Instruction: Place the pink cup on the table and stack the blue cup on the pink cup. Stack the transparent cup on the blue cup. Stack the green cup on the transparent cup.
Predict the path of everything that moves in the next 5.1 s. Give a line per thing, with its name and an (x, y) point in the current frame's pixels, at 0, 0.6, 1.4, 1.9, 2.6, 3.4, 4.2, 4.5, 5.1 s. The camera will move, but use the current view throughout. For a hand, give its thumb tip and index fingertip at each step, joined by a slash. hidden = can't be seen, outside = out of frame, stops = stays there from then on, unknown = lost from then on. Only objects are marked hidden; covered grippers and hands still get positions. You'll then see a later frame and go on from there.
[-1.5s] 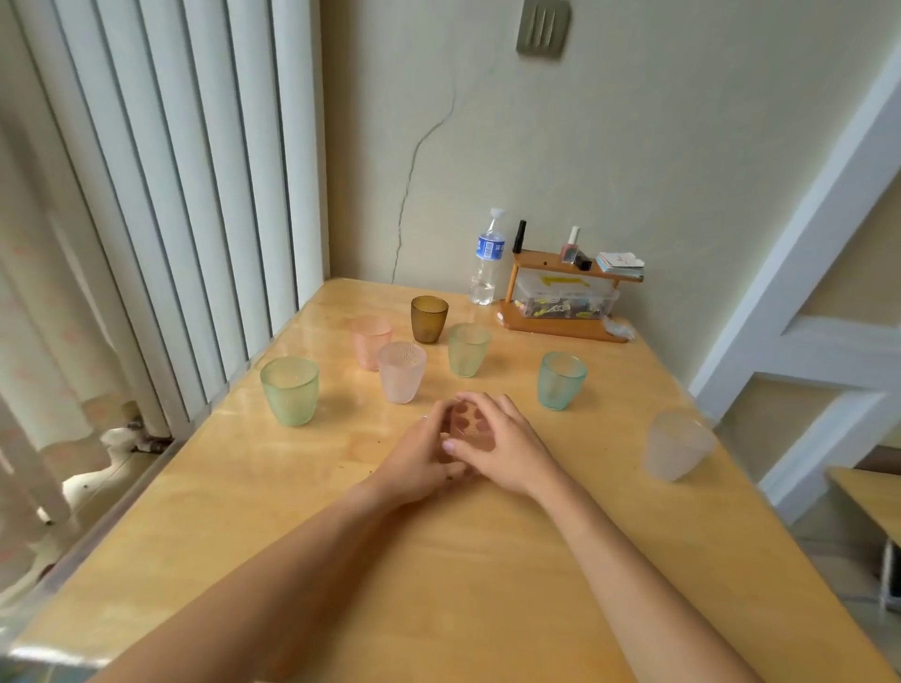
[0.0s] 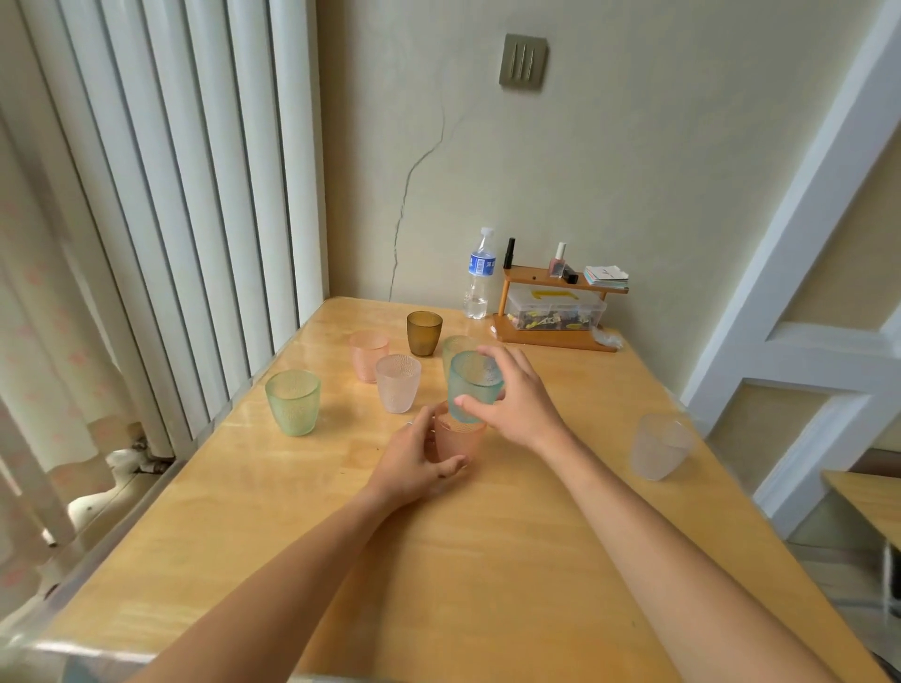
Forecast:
pink plastic cup: (456, 437) (458, 447) (471, 463) (473, 467) (474, 469) (470, 470) (446, 436) stops
blue plastic cup: (474, 386) (462, 410) (472, 423) (472, 425) (473, 428) (471, 437) (449, 412) stops
transparent plastic cup: (660, 446) (660, 446) (653, 445) (649, 445) (495, 370) (480, 401) (451, 380) stops
green plastic cup: (293, 401) (293, 401) (293, 401) (293, 401) (293, 401) (293, 401) (293, 401) (298, 396) (406, 312)
left hand: (467, 462)/(451, 412) (471, 458)/(445, 392) (491, 451)/(461, 417) (505, 452)/(468, 399) (507, 453)/(469, 405) (492, 458)/(473, 410) (336, 414)/(323, 378) (323, 407)/(271, 377) (429, 325)/(386, 279)
right hand: (458, 398)/(476, 350) (440, 437)/(468, 381) (607, 423)/(634, 401) (629, 447)/(672, 426) (474, 387)/(505, 341) (454, 420)/(496, 369) (413, 436)/(455, 402) stops

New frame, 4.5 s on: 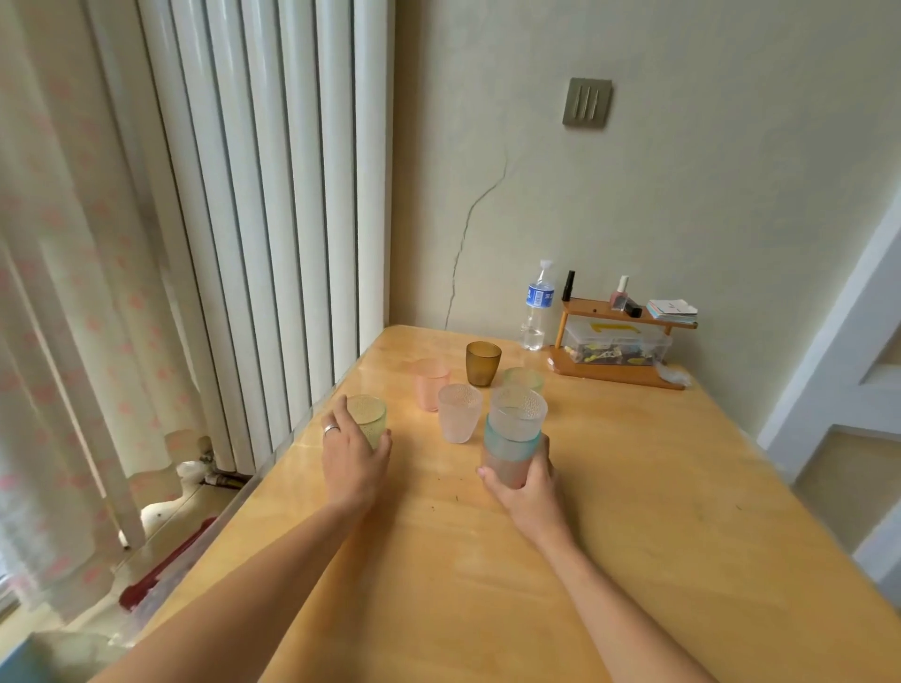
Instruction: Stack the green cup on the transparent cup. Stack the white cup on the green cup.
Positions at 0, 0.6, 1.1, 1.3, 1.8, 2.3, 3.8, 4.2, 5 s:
pink plastic cup: (508, 470) (511, 474) (513, 473) (514, 475) (514, 465) (511, 463) (511, 466) (515, 469) (458, 458)
blue plastic cup: (511, 446) (511, 451) (515, 452) (518, 452) (519, 444) (513, 442) (512, 443) (519, 446) (458, 431)
transparent plastic cup: (517, 414) (519, 418) (524, 432) (525, 434) (524, 427) (518, 418) (521, 423) (524, 421) (462, 407)
green plastic cup: (365, 421) (476, 344) (520, 386) (518, 396) (517, 392) (514, 392) (517, 400) (516, 399) (459, 385)
frosted white plastic cup: (459, 413) (459, 413) (459, 413) (459, 413) (459, 413) (459, 413) (532, 361) (524, 363) (463, 351)
left hand: (388, 433)/(341, 401) (501, 357)/(459, 312) (548, 400)/(511, 348) (542, 414)/(513, 362) (540, 412)/(510, 355) (464, 405)/(455, 374) (544, 373)/(527, 333) (547, 424)/(492, 337) (475, 446)/(454, 391)
right hand: (477, 470)/(519, 437) (478, 471)/(523, 439) (483, 470)/(521, 442) (485, 471)/(520, 439) (487, 457)/(521, 433) (481, 459)/(523, 429) (484, 463)/(518, 436) (485, 462)/(520, 434) (444, 474)/(473, 424)

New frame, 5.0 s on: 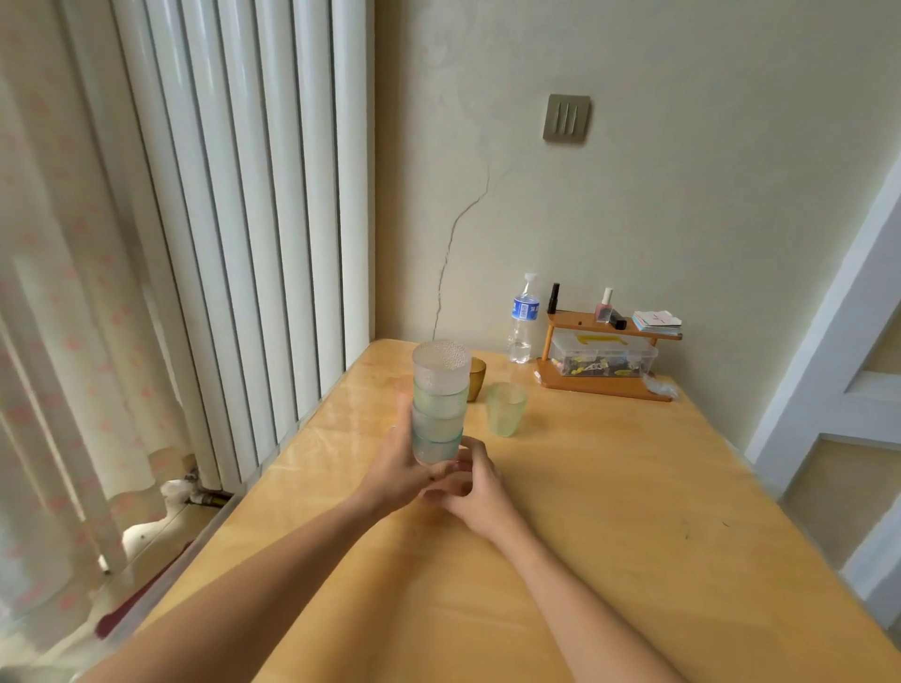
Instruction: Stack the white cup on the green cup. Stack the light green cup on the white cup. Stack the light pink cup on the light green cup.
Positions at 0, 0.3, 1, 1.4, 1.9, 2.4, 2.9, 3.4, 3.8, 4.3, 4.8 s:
pink plastic cup: (436, 479) (390, 457) (381, 454) (380, 457) (381, 455) (377, 452) stops
blue plastic cup: (436, 451) (390, 427) (378, 425) (378, 425) (379, 426) (377, 424) stops
transparent plastic cup: (438, 428) (390, 407) (377, 403) (377, 403) (379, 403) (378, 401) (378, 402) (382, 401) (379, 401) stops
green plastic cup: (439, 403) (391, 383) (378, 381) (378, 379) (379, 379) (376, 381) stops
frosted white plastic cup: (441, 369) (391, 348) (379, 349) (378, 347) (380, 348) (374, 359) stops
light green plastic cup: (505, 408) (505, 408) (504, 403) (488, 385) (413, 286) (372, 325) (372, 325) (372, 327) (371, 328) (371, 326) (369, 336)
light pink plastic cup: (412, 402) (412, 402) (412, 402) (412, 402) (412, 402) (412, 402) (412, 402) (412, 402) (415, 379) (409, 276) (360, 293)
left hand: (453, 466)/(432, 410) (411, 439)/(384, 394) (396, 435)/(373, 396) (398, 438)/(369, 397) (401, 441)/(368, 398) (409, 402)/(361, 354) (403, 340)/(357, 303) (402, 344)/(361, 314) (403, 346)/(362, 319) (405, 353)/(366, 315) (404, 355)/(364, 318)
right hand: (423, 496)/(453, 443) (455, 438)/(479, 417) (485, 416)/(524, 394) (472, 395)/(505, 373) (397, 299)/(436, 266) (361, 341)/(388, 301) (411, 322)/(404, 328) (403, 403)/(415, 405) (410, 380)/(425, 381) (405, 294)/(419, 283) (364, 300)/(379, 289)

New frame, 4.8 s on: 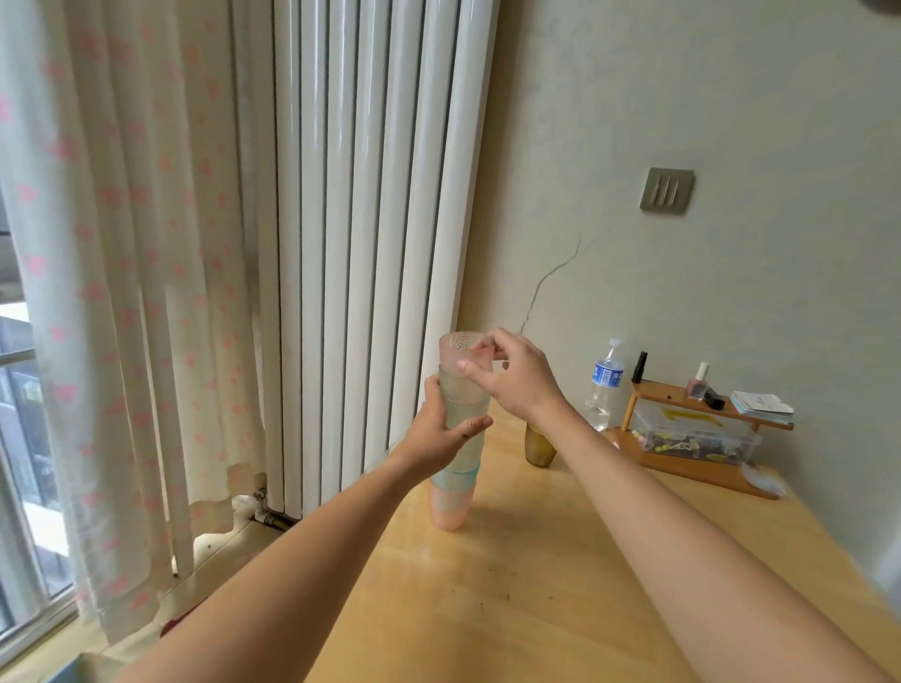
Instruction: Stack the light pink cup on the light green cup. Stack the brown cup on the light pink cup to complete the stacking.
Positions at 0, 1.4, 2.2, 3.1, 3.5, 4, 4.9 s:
pink plastic cup: (450, 511) (459, 497) (452, 507) (445, 510) (445, 510) (481, 510) (578, 497)
blue plastic cup: (455, 480) (463, 465) (457, 478) (450, 480) (451, 479) (485, 475) (584, 467)
transparent plastic cup: (459, 462) (469, 445) (462, 460) (456, 459) (455, 458) (486, 455) (588, 450)
green plastic cup: (462, 444) (473, 426) (467, 441) (461, 440) (458, 437) (485, 435) (588, 432)
frosted white plastic cup: (463, 421) (474, 404) (468, 418) (463, 417) (461, 415) (486, 414) (592, 413)
light green plastic cup: (463, 394) (475, 377) (469, 392) (464, 391) (463, 391) (487, 390) (600, 389)
light pink plastic cup: (466, 356) (485, 345) (475, 355) (461, 360) (464, 359) (490, 359) (614, 360)
brown plastic cup: (539, 446) (543, 434) (530, 352) (468, 331) (469, 329) (493, 328) (624, 336)
left hand: (493, 416)/(456, 374) (498, 371)/(472, 336) (494, 391)/(460, 354) (491, 398)/(455, 354) (491, 450)/(457, 387) (505, 479)/(478, 410) (599, 478)/(584, 411)
right hand: (462, 359)/(477, 349) (531, 440)/(548, 424) (519, 356)/(538, 338) (459, 341)/(481, 308) (440, 368)/(484, 308) (467, 380)/(526, 304) (582, 390)/(614, 369)

